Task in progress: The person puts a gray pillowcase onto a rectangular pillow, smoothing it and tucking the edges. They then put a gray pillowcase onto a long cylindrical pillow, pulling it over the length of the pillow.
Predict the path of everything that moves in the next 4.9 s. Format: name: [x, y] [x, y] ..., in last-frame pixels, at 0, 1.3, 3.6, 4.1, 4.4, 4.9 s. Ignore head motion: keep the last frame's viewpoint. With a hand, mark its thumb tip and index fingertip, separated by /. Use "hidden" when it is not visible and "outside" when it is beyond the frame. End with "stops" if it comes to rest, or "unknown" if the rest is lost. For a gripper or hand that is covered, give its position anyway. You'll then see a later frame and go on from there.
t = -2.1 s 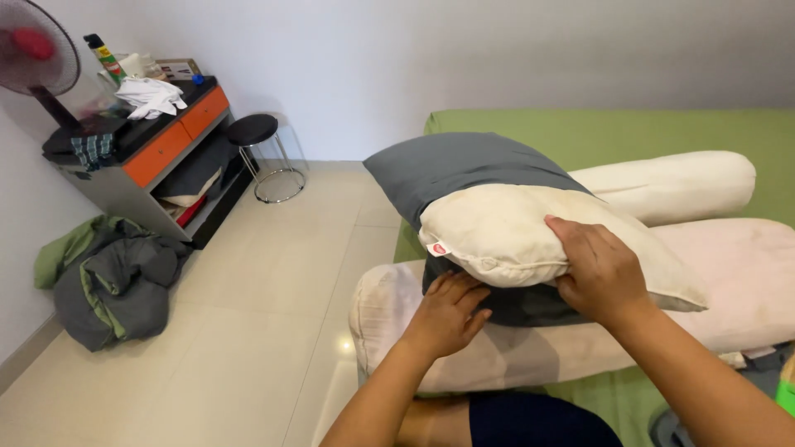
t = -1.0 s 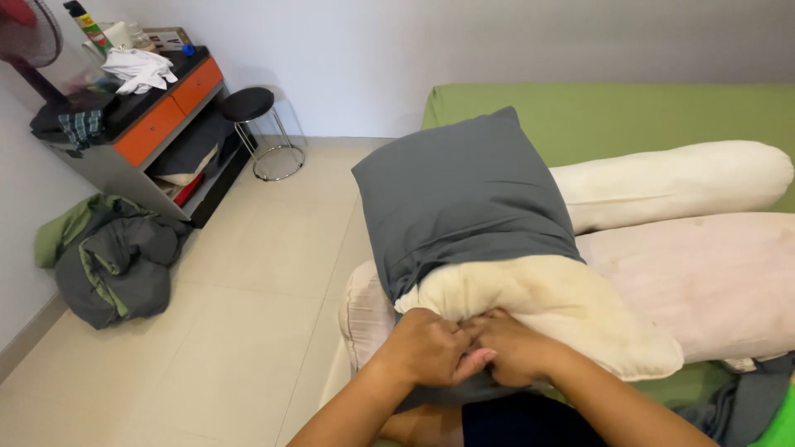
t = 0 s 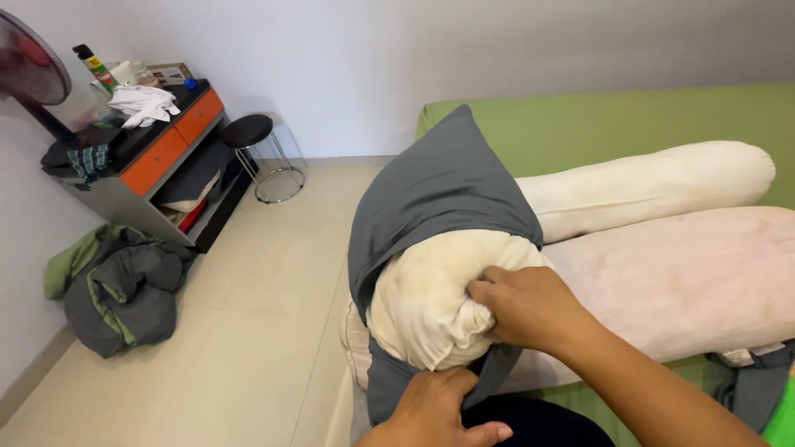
cream rectangular pillow: [441, 286] [464, 352] outside outside outside hidden
gray rectangular pillowcase: [441, 192] [450, 257] outside outside stops
long gray bolster case: hidden hidden outside outside outside [495, 421]
left hand: [504, 437]/[459, 409] [494, 397]/[471, 388] unknown
right hand: [488, 324]/[472, 293] [487, 371]/[475, 316] outside outside outside [561, 404]/[556, 364]

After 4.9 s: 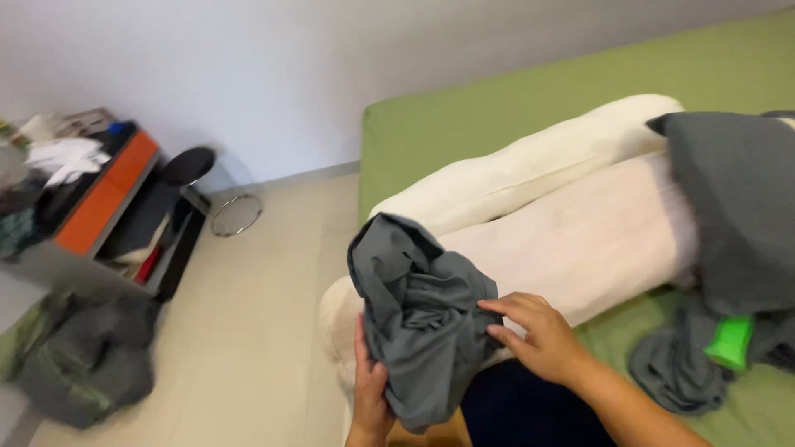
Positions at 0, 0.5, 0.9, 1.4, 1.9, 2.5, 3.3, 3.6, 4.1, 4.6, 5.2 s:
long gray bolster case: [420, 317] [314, 393] [289, 408] [344, 415] [301, 423] [353, 403] [281, 446] outside outside [327, 444] [304, 446]
left hand: [371, 369]/[362, 319] [261, 441]/[261, 433] outside/[257, 429] [321, 435]/[276, 400] [267, 446]/[263, 431] outside/[236, 433] outside/[334, 414] outside/[310, 408] [281, 440]/[315, 415] outside/[312, 420] [311, 438]/[325, 411]
right hand: [491, 326]/[484, 299] [408, 300]/[408, 293] [371, 384]/[375, 333] [419, 339]/[413, 331] [374, 428]/[362, 396] [449, 296]/[439, 293] outside/[356, 418] [395, 399]/[380, 385] [369, 434]/[359, 359] [390, 381]/[373, 372] [379, 401]/[366, 359]

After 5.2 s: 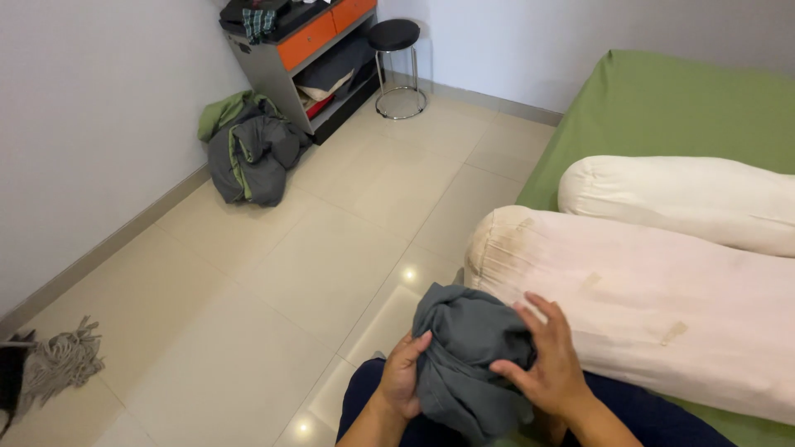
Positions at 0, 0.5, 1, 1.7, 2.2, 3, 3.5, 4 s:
long gray bolster case: [470, 358] [473, 330] [486, 345] [478, 335] [442, 342] [479, 297] [445, 294] [426, 285]
left hand: [430, 332]/[449, 316] [391, 303]/[394, 295] [463, 342]/[466, 302] [424, 298]/[415, 319] [401, 289]/[425, 293] [338, 297]/[334, 262] [406, 258]/[417, 250] [381, 252]/[369, 235]
right hand: [507, 345]/[524, 300] [559, 292]/[552, 289] [522, 297]/[510, 303] [525, 294]/[524, 291] [474, 324]/[466, 308] [627, 186]/[624, 180] [534, 252]/[514, 251] [534, 254]/[521, 256]

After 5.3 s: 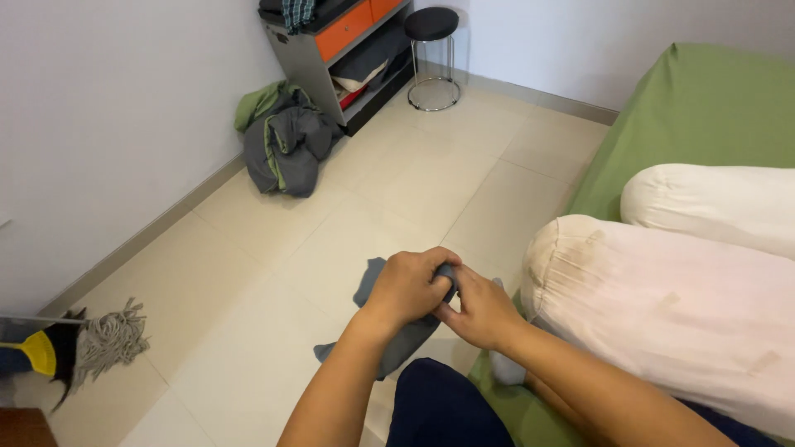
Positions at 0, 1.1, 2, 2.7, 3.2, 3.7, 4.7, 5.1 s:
long gray bolster case: [397, 333] [411, 320] [550, 297] hidden hidden hidden [437, 253] [467, 286]
white cylindrical bolster pillow: [720, 205] [720, 205] [720, 205] outside outside outside [551, 352] [533, 347]
left hand: [444, 276]/[455, 260] [319, 297]/[337, 295] [434, 235]/[433, 199] unknown
right hand: [429, 309]/[440, 273] [511, 267]/[503, 264] [756, 348]/[731, 317] outside outside outside [689, 399]/[661, 377] [494, 282]/[488, 234]

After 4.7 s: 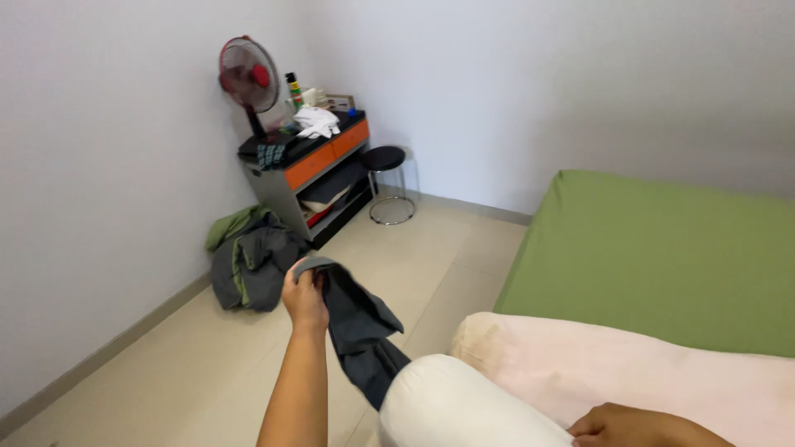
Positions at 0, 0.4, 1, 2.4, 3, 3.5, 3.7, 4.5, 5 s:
long gray bolster case: [358, 329] [365, 351] [314, 323] [409, 347] [528, 263] [462, 321] [468, 317] [490, 312] [446, 333]
white cylindrical bolster pillow: [472, 412] [459, 411] [459, 411] [467, 409] [593, 375] [584, 382] [580, 378] [588, 421] [580, 425]
left hand: [313, 272]/[316, 265] [362, 310]/[369, 296] [256, 303]/[254, 296] [388, 387]/[370, 346] [486, 308]/[482, 279] [501, 351]/[500, 342] [509, 374]/[506, 364] [564, 368]/[562, 360] [555, 313]/[549, 299]
right hand: [556, 429]/[543, 415] [385, 344]/[382, 307] [347, 280]/[338, 266] [471, 339]/[485, 354] [598, 320]/[608, 258] [556, 334]/[581, 283] [555, 336]/[576, 286] [543, 338]/[569, 289] [507, 385]/[514, 327]

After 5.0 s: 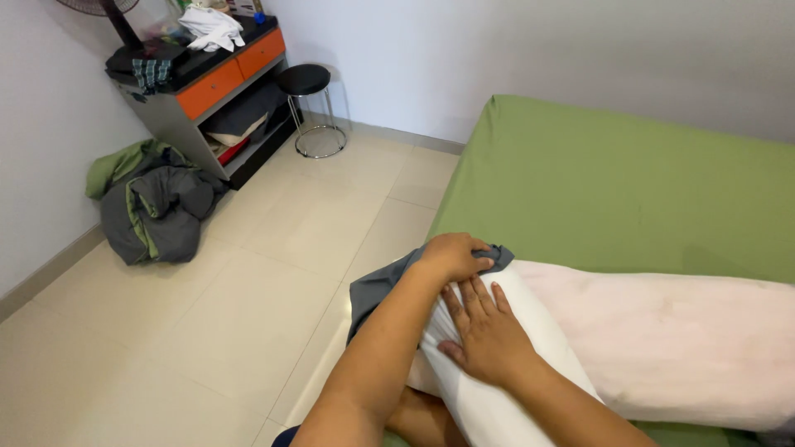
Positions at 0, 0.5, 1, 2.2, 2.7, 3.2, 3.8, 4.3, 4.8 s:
long gray bolster case: [379, 292] [375, 287] [379, 286] [409, 277] [400, 271] [420, 280] [427, 275] [504, 199] [528, 237]
white cylindrical bolster pillow: [509, 379] [504, 371] [474, 383] [532, 405] [491, 364] [508, 403] [487, 367] [578, 335] [563, 336]
left hand: [492, 265]/[486, 251] [476, 265]/[478, 254] [463, 256]/[464, 241] [512, 305]/[515, 300] [475, 254]/[471, 243] [480, 307]/[471, 307] [371, 276]/[374, 272] [507, 224]/[500, 206] [486, 281]/[490, 269]
right hand: [440, 346]/[448, 285] [447, 389]/[430, 328] [455, 371]/[480, 293] [443, 373]/[454, 328] [501, 318]/[527, 273] [494, 326]/[509, 252] [504, 281]/[498, 274] [654, 268]/[650, 265] [581, 257]/[609, 211]

